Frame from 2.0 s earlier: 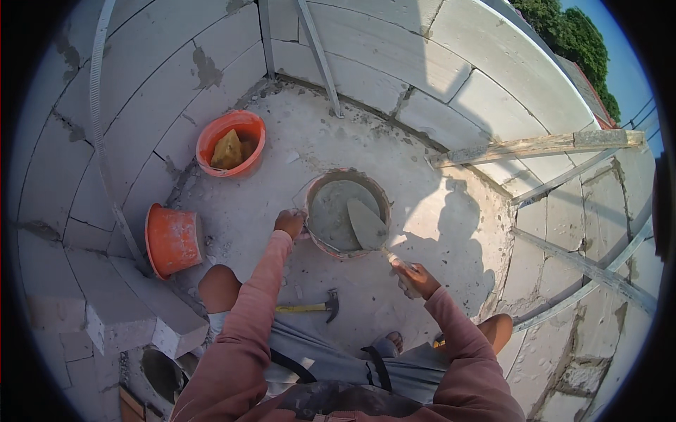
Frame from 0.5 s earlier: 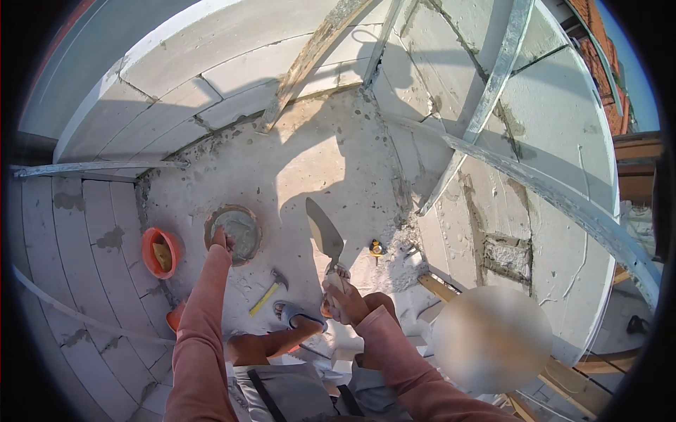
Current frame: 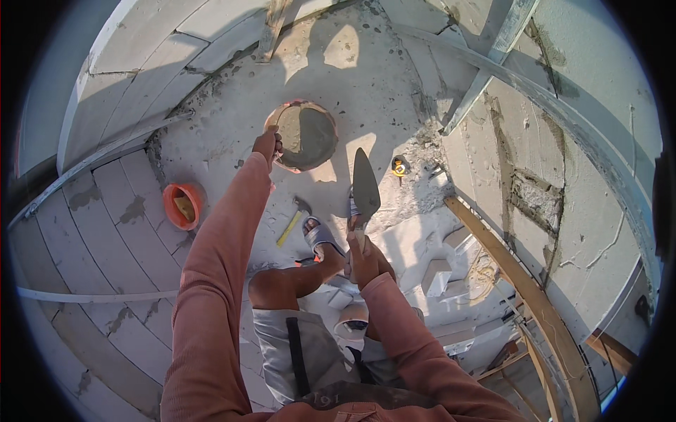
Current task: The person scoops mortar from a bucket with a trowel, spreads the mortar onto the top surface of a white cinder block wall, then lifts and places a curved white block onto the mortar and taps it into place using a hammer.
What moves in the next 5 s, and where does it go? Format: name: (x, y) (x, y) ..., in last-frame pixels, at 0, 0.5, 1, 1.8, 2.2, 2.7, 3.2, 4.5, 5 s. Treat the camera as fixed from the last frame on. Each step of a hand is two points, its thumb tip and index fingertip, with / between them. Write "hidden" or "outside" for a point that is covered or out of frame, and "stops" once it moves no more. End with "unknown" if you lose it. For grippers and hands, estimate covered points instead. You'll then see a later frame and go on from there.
orange bucket of mortar: (301, 135) (330, 105) stops
trowel with wooden handle: (364, 198) (363, 166) (349, 131) (329, 144) (273, 99) hidden hidden (263, 74) (329, 123)
left hand: (280, 120)/(283, 133) (282, 108)/(283, 106) (156, 202)/(155, 215) (91, 97)/(81, 72) (108, 102)/(96, 75) (107, 105)/(99, 74) (106, 104)/(96, 73) (111, 66)/(104, 44) (94, 69)/(95, 45)
right hand: (353, 232)/(353, 238) (340, 194)/(358, 194) (334, 144)/(344, 152) (301, 168)/(306, 174) (222, 129)/(232, 139) unknown

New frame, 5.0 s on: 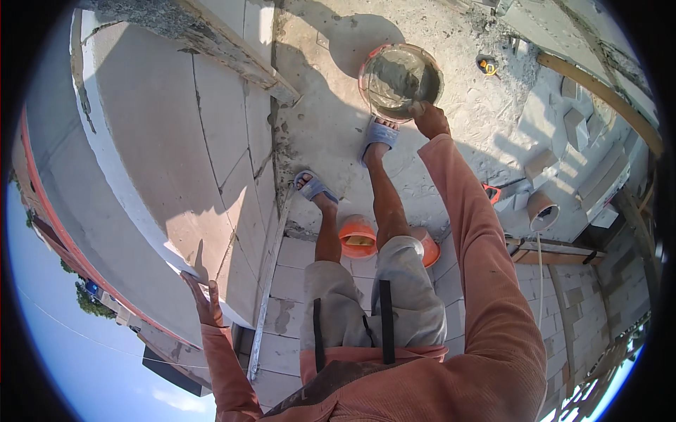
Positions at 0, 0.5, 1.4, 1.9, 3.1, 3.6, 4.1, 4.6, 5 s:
trowel with wooden handle: (409, 91) (425, 119) (83, 170) (140, 236) (433, 93) (434, 117) (356, 137) (153, 260) (180, 274)
left hand: (211, 281)/(183, 269) (207, 270)/(182, 259) (269, 304)/(237, 289) unknown
right hand: (414, 105)/(422, 105) (431, 153)/(439, 148) (101, 189)/(106, 184) (150, 245)/(152, 243) (437, 110)/(445, 108) (443, 144)/(453, 142) (361, 189)/(376, 174) (168, 270)/(170, 268) (186, 281)/(191, 280)

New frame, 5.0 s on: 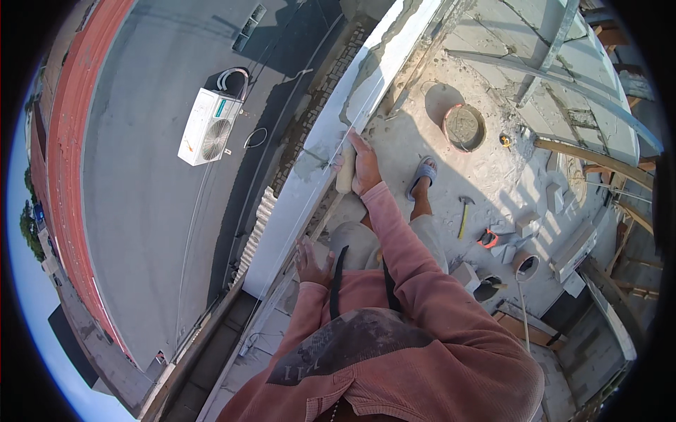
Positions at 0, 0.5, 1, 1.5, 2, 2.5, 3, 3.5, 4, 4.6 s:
trowel with wooden handle: (348, 118) (334, 138) (333, 149) (370, 120) (413, 75) outside outside (403, 52) (359, 119) (347, 171)
right hand: (352, 125)/(344, 134) (343, 147)/(335, 156) (338, 161)/(331, 170) (382, 135)/(369, 143) (428, 93)/(419, 87) outside outside (430, 58)/(420, 64) (390, 141)/(382, 131) (362, 202)/(365, 194)

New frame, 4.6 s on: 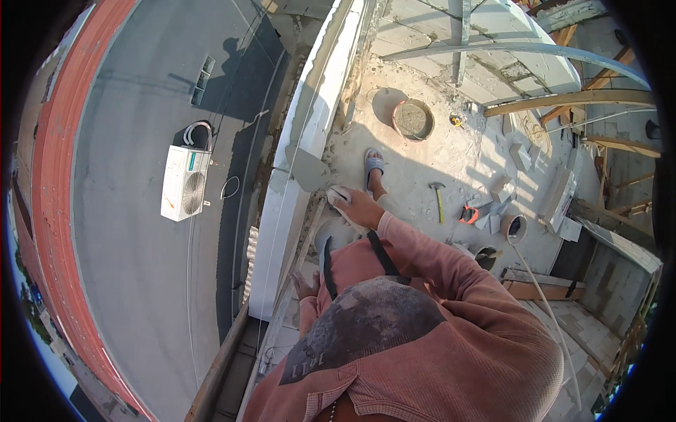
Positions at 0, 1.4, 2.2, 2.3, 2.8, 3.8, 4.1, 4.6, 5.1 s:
red-handled pincers: hidden (571, 206) (571, 206) (571, 206) (571, 206) (525, 232) hidden hidden hidden
left hand: (318, 270)/(293, 266) (436, 150)/(421, 136) (530, 132)/(521, 123) (539, 151)/(531, 144) (561, 154)/(555, 148) (569, 163)/(566, 154) (572, 168)/(566, 159) (572, 173)/(568, 164) (576, 186)/(575, 179)
right hand: (331, 197)/(333, 192) (466, 259)/(464, 261) (499, 215)/(492, 215) (501, 226)/(493, 226) (554, 221)/(551, 224) (528, 219)/(523, 224) (539, 229)/(530, 230) (545, 226)/(538, 220) (543, 221)/(540, 212)

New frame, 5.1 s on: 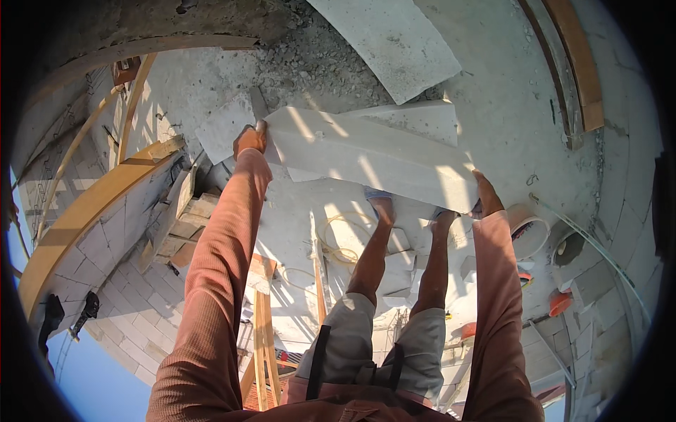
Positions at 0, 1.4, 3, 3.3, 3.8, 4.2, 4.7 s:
large white block: (367, 156) (395, 196) outside outside outside outside (502, 420)
left hand: (265, 119)/(256, 129) (289, 165)/(323, 143) outside (540, 418)/(535, 417) outside (533, 417)/(524, 421) (527, 413)/(519, 416)
right hand: (475, 167)/(463, 181) (440, 209)/(432, 178) outside outside outside outside (488, 417)/(496, 419)

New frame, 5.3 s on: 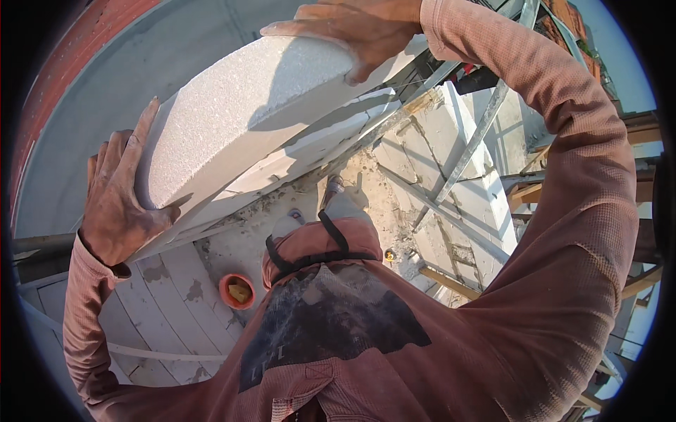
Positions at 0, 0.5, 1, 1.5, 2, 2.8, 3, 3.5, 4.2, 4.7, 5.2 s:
large white block: (269, 105) (308, 60) (325, 85) (327, 93) (331, 97) (339, 100) (331, 105) (332, 109) (287, 130) (295, 129) (323, 109)
left hand: (161, 211)/(152, 102) (225, 110)/(239, 43) (265, 118)/(278, 67) (273, 128)/(283, 79) (277, 137)/(284, 91) (275, 146)/(282, 98) (284, 146)/(283, 98) (283, 121)/(287, 103) (257, 115)/(257, 133) (270, 116)/(272, 134) (306, 92)/(312, 100)
right hand: (337, 76)/(285, 35) (358, 56)/(313, 27) (374, 86)/(335, 59) (374, 97)/(338, 71) (373, 99)/(338, 74) (369, 87)/(349, 66) (375, 55)/(374, 46) (356, 117)/(346, 129) (305, 149)/(289, 157) (303, 145)/(287, 148) (347, 170)/(336, 173)

